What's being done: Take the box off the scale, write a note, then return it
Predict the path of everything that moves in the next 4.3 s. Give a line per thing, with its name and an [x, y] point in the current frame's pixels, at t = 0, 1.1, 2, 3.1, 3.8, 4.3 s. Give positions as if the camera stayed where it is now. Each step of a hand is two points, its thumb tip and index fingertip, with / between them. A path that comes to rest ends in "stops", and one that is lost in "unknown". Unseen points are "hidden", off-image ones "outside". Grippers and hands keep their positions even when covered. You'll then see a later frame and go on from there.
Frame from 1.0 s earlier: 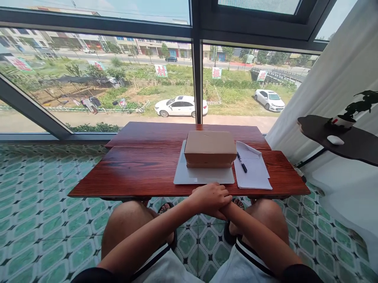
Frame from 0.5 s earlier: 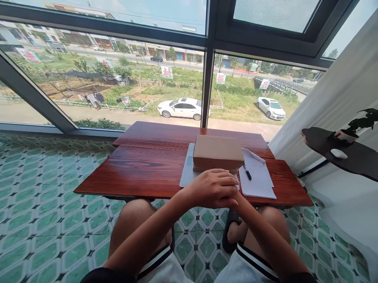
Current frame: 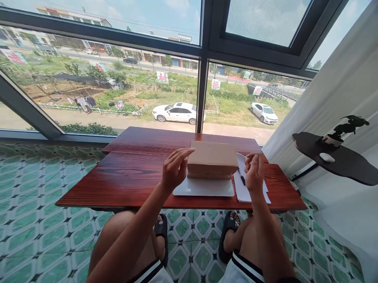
brown cardboard box: [213, 159] [212, 159] [213, 158] [173, 146] [148, 150] [151, 154]
left hand: [186, 159]/[195, 151] [192, 159]/[188, 151] [193, 159]/[191, 150] [147, 151]/[144, 140] [120, 154]/[118, 144] [122, 156]/[120, 146]

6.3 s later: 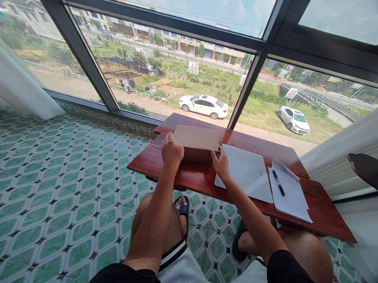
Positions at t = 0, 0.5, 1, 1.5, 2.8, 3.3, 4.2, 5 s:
black pen: [278, 183] [278, 183] [278, 183] [278, 183] [278, 182] [286, 171] [296, 179] [293, 178]
left hand: [176, 143]/[172, 131] [207, 151]/[214, 139] [237, 177]/[247, 177] [254, 198]/[260, 199] [292, 227]/[292, 226] [294, 225]/[297, 226] [291, 225]/[294, 226] [292, 225]/[294, 226]
right hand: [212, 149]/[214, 145] [227, 158]/[223, 151] [262, 167]/[257, 164] [290, 172]/[287, 173] [274, 177]/[272, 174] [283, 168]/[285, 165] [276, 173]/[281, 179] [275, 172]/[279, 179]

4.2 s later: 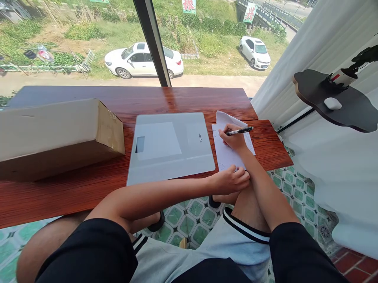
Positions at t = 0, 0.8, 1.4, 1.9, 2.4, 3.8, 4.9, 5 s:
black pen: [239, 131] [236, 131] [236, 130] [236, 129] [241, 130] [223, 126] [231, 128] [231, 128]
left hand: [239, 181]/[242, 180] [240, 181]/[242, 180] [239, 181]/[242, 179] [240, 181]/[243, 179] [239, 181]/[242, 179] [235, 183]/[239, 180] [79, 148]/[90, 127] [53, 149]/[60, 126]
right hand: [219, 131]/[226, 136] [219, 129]/[225, 136] [220, 129]/[225, 136] [221, 130]/[226, 137] [225, 125]/[228, 133] [226, 123]/[225, 126] [208, 128]/[210, 135] [208, 128]/[211, 136]

